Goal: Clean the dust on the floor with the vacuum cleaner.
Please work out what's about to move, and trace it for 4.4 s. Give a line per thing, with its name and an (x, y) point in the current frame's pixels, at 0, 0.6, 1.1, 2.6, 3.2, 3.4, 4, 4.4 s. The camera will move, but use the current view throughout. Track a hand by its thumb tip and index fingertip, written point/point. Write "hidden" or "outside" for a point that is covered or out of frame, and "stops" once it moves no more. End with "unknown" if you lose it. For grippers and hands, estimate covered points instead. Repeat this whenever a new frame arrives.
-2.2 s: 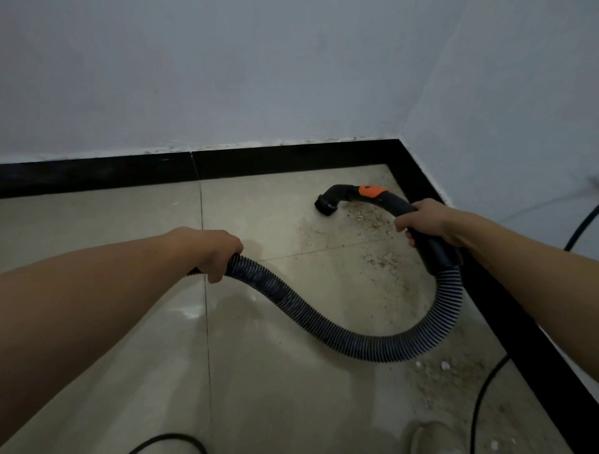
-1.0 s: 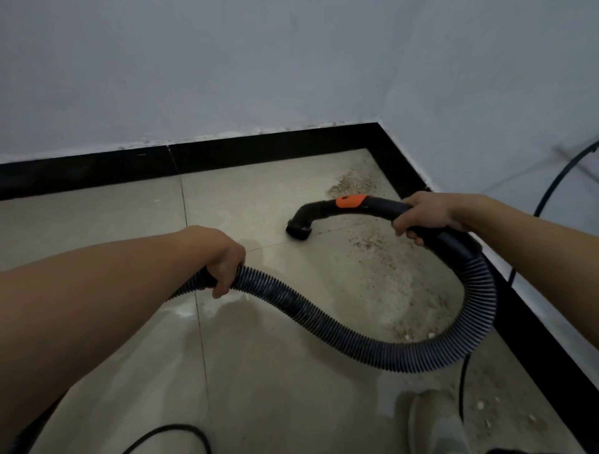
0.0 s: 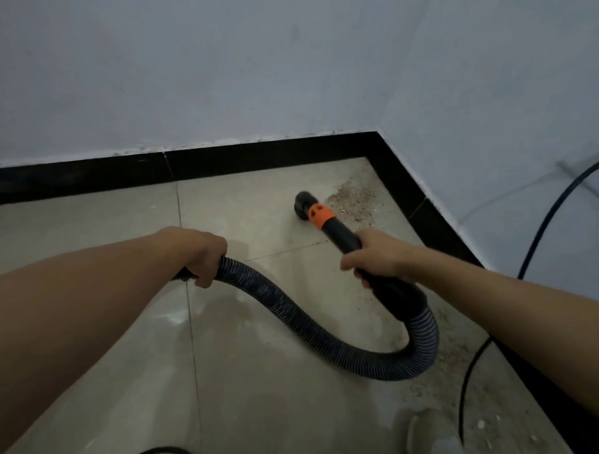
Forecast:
black vacuum hose with orange-trimmed handle and brush nozzle: (344, 239) (344, 224) (351, 206) (365, 193) (342, 198) (354, 209) (376, 223) (412, 227)
left hand: (197, 283)/(207, 268) (215, 281)/(223, 264) (204, 256)/(211, 242) (207, 260)/(217, 247) (181, 257)/(191, 243) (179, 253)/(190, 239) (191, 240)/(199, 229) (187, 247)/(195, 235)
right hand: (341, 267)/(345, 255) (341, 246)/(350, 234) (342, 229)/(353, 220) (349, 215)/(358, 215) (324, 217)/(334, 217) (333, 224)/(346, 224) (351, 235)/(363, 238) (395, 245)/(401, 247)

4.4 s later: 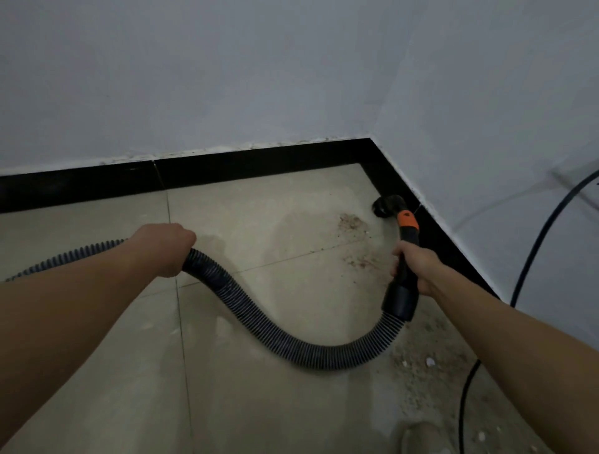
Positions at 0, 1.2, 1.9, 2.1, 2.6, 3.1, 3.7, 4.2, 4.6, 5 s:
black vacuum hose with orange-trimmed handle and brush nozzle: (409, 237) (399, 201) (435, 226) (438, 237) (402, 247) (343, 207) (346, 221) outside hidden hidden
left hand: (177, 261)/(186, 248) (223, 283)/(233, 272) (269, 305)/(274, 287) (264, 312)/(270, 289) (240, 311)/(245, 292) (195, 324)/(200, 302) (202, 372)/(204, 359) outside outside unknown
right hand: (392, 254)/(398, 256) (397, 223)/(403, 222) (438, 250)/(445, 249) (437, 265)/(446, 265) (403, 273)/(404, 273) (340, 229)/(345, 228) (346, 247)/(351, 246) outside unknown

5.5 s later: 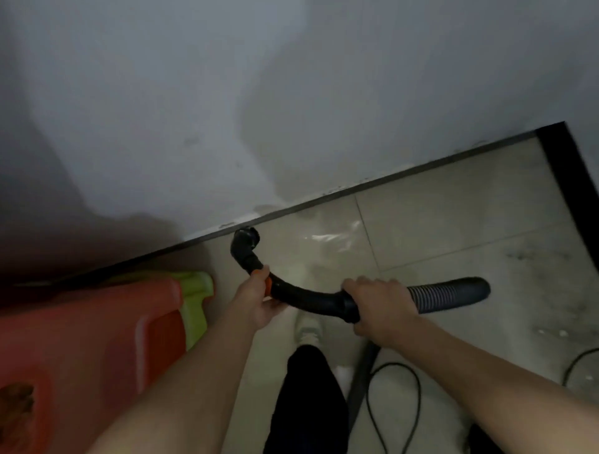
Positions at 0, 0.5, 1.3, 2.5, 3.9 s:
black vacuum hose with orange-trimmed handle and brush nozzle: (307, 300) (264, 259) (506, 201) (538, 224) (482, 259)
left hand: (270, 266)/(271, 276) (225, 257)/(226, 258) (424, 212)/(420, 205) (567, 195)/(547, 174) (512, 241)/(508, 227)
right hand: (355, 317)/(347, 292) (295, 265)/(296, 252) (539, 245)/(538, 225) (548, 342)/(574, 335) (463, 274)/(495, 269)

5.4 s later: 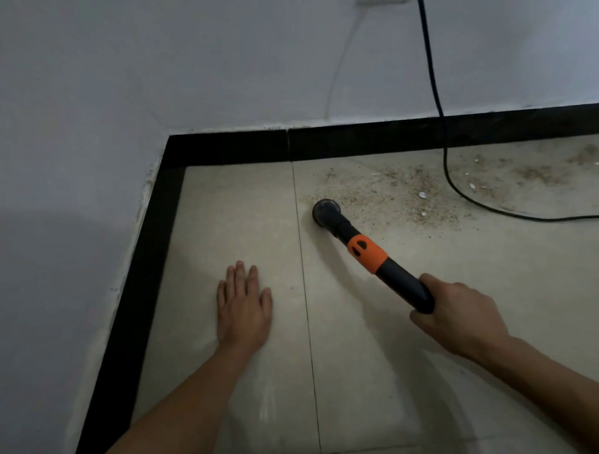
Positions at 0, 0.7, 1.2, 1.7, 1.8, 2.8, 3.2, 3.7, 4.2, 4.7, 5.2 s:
black vacuum hose with orange-trimmed handle and brush nozzle: (402, 282) (329, 241) (290, 205) (412, 194) (394, 196) (363, 222) (323, 207) (382, 187) (400, 317) (412, 294) (408, 276)
left hand: (265, 287)/(250, 267) (247, 288)/(229, 277) (246, 284)/(228, 277) (247, 289)/(227, 280) (247, 289)/(227, 280) (247, 288)/(228, 281) (246, 288)/(229, 280) (247, 287)/(230, 280) (245, 293)/(229, 282) (295, 277)/(279, 260) (295, 277)/(280, 261)
right hand: (412, 308)/(421, 297) (341, 261)/(346, 250) (303, 223)/(307, 211) (410, 222)/(420, 211) (391, 224)/(403, 213) (370, 247)/(377, 236) (331, 230)/(337, 219) (384, 215)/(391, 200) (402, 342)/(418, 331) (414, 319)/(428, 310) (410, 301)/(424, 293)

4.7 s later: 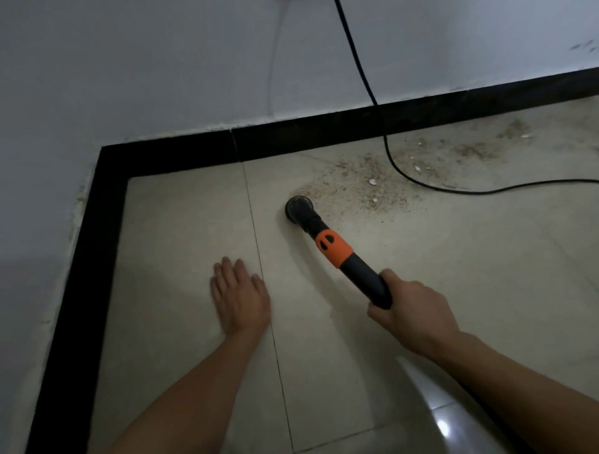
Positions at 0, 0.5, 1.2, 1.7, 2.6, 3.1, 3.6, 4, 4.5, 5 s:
black vacuum hose with orange-trimmed handle and brush nozzle: (365, 279) (360, 262) (365, 310) (427, 315) (474, 296) (453, 267) (436, 242) (419, 211) (412, 176) (393, 179)
left hand: (253, 279)/(237, 263) (254, 278)/(237, 265) (184, 305)/(174, 288) (268, 260)/(257, 241) (283, 257)/(274, 240) stops
right hand: (369, 303)/(380, 292) (364, 286)/(376, 276) (370, 350)/(372, 339) (431, 346)/(446, 337) (468, 325)/(485, 316) (448, 293)/(465, 286) (430, 268)/(444, 261) (413, 235)/(422, 228) (402, 203)/(407, 199) (384, 200)/(389, 200)

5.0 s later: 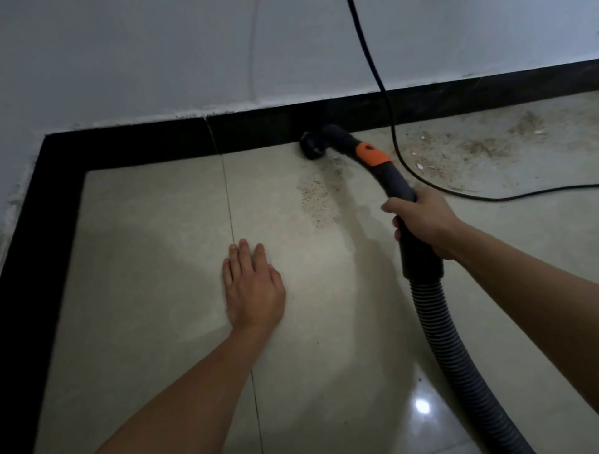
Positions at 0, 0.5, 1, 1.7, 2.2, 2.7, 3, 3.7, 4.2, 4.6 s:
black vacuum hose with orange-trimmed handle and brush nozzle: (394, 183) (460, 212) (472, 277) (411, 245) (387, 195) (505, 321) (538, 303) outside outside outside
left hand: (266, 269)/(254, 249) (266, 267)/(255, 249) (266, 270)/(255, 250) (266, 269)/(255, 249) (267, 268)/(256, 247) (271, 273)/(258, 251) (311, 264)/(302, 240) (315, 265)/(305, 242) (320, 266)/(311, 241) (364, 239)/(357, 229)
right hand: (383, 208)/(389, 207) (448, 245)/(455, 244) (467, 312)/(474, 309) (407, 274)/(415, 268) (380, 222)/(388, 216) (502, 349)/(517, 334) (532, 328)/(559, 324) (591, 346)/outside (593, 379)/outside outside

